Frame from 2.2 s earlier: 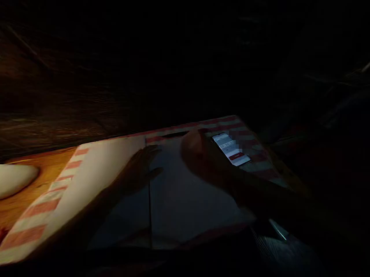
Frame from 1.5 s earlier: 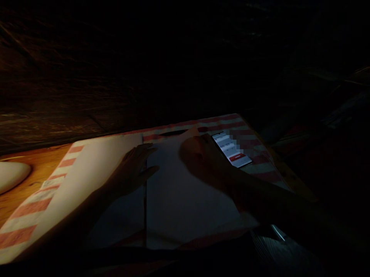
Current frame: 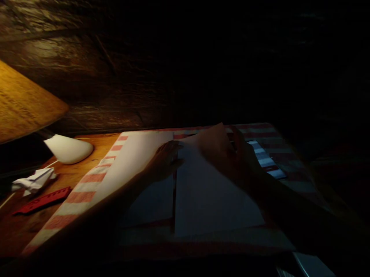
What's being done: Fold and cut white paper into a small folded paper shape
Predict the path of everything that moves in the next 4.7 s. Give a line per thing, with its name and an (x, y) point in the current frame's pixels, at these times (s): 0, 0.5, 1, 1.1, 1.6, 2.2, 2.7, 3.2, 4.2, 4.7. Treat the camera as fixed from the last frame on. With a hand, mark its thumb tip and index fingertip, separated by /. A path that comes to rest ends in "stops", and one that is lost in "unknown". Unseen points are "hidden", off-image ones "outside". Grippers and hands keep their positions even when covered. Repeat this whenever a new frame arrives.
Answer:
white sheet of paper: (213, 185) (215, 183) (216, 185) (215, 185) (212, 187) (210, 189) (209, 189) (209, 190) (210, 190) (208, 192)
left hand: (183, 160)/(184, 149) (183, 161)/(185, 149) (181, 160)/(183, 150) (180, 160)/(183, 150) (178, 159)/(180, 151) (177, 154)/(179, 139) (185, 166)/(185, 146) (185, 168)/(181, 144) stops
right hand: (225, 148)/(227, 128) (229, 147)/(226, 140) (221, 153)/(216, 150) (217, 155)/(213, 152) (213, 172)/(205, 165) (209, 184)/(190, 169) (205, 188)/(194, 183) (204, 190)/(199, 189) (213, 192)/(206, 179) (232, 183)/(226, 175)

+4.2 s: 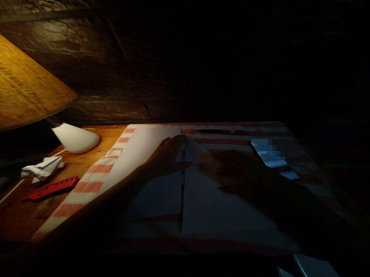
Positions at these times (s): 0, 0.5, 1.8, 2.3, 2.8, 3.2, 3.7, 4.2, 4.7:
left hand: (191, 164)/(189, 142) (190, 163)/(189, 140) (166, 193)/(194, 189) (181, 195)/(190, 193) (180, 199)/(195, 185) (181, 200)/(193, 180) (182, 201)/(191, 187) (180, 201)/(190, 192) (181, 200)/(189, 195)
right hand: (222, 190)/(214, 176) (243, 182)/(236, 173) (257, 185)/(247, 186) (259, 190)/(242, 184) (267, 190)/(247, 188) (265, 190)/(246, 188) (267, 192)/(244, 185) (269, 195)/(246, 185) (263, 192)/(244, 188)

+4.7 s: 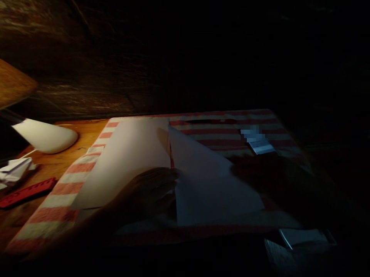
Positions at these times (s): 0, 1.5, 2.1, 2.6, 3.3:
white sheet of paper: (209, 178) (208, 178) (203, 169) (201, 164) (202, 159)
left hand: (172, 192)/(180, 186) (168, 188)/(181, 185) (180, 186)/(182, 186) (181, 180)/(181, 183) (184, 176)/(178, 176)
right hand: (252, 177)/(234, 175) (256, 180)/(236, 170) (245, 179)/(235, 174) (241, 172)/(233, 162) (240, 168)/(248, 173)

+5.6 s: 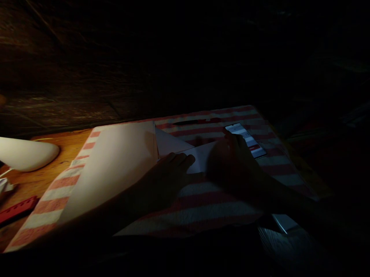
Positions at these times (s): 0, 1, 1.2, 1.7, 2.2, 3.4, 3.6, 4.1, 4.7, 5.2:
white sheet of paper: (197, 156) (197, 167) (198, 168) (196, 165) (193, 147) (201, 168) (197, 152) (193, 176) (197, 183) (194, 185)
left hand: (181, 180)/(204, 174) (175, 173)/(188, 165) (198, 184)/(214, 166) (160, 188)/(179, 169) (173, 166)/(170, 160) unknown

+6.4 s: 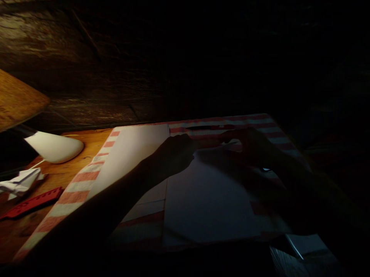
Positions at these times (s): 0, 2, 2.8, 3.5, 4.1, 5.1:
left hand: (190, 157)/(198, 151) (193, 167)/(207, 158) (200, 166)/(209, 158) (192, 178)/(202, 159) (189, 158)/(202, 155) (218, 201)/(212, 163)

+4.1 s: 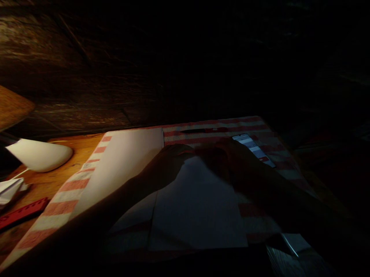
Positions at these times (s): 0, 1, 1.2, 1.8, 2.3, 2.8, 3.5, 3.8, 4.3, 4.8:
left hand: (183, 162)/(197, 158) (213, 204)/(206, 167) (213, 205)/(206, 165) (208, 198)/(199, 164) (204, 195)/(197, 162) (199, 202)/(193, 163) (205, 206)/(200, 161) (202, 203)/(195, 163) (198, 201)/(187, 162) (188, 194)/(177, 161)
right hand: (211, 156)/(209, 154) (205, 181)/(198, 165) (205, 182)/(200, 163) (206, 185)/(205, 164) (202, 184)/(192, 163) (201, 195)/(199, 168) (202, 183)/(196, 164) (203, 183)/(200, 163) (206, 184)/(205, 161) (210, 183)/(218, 163)

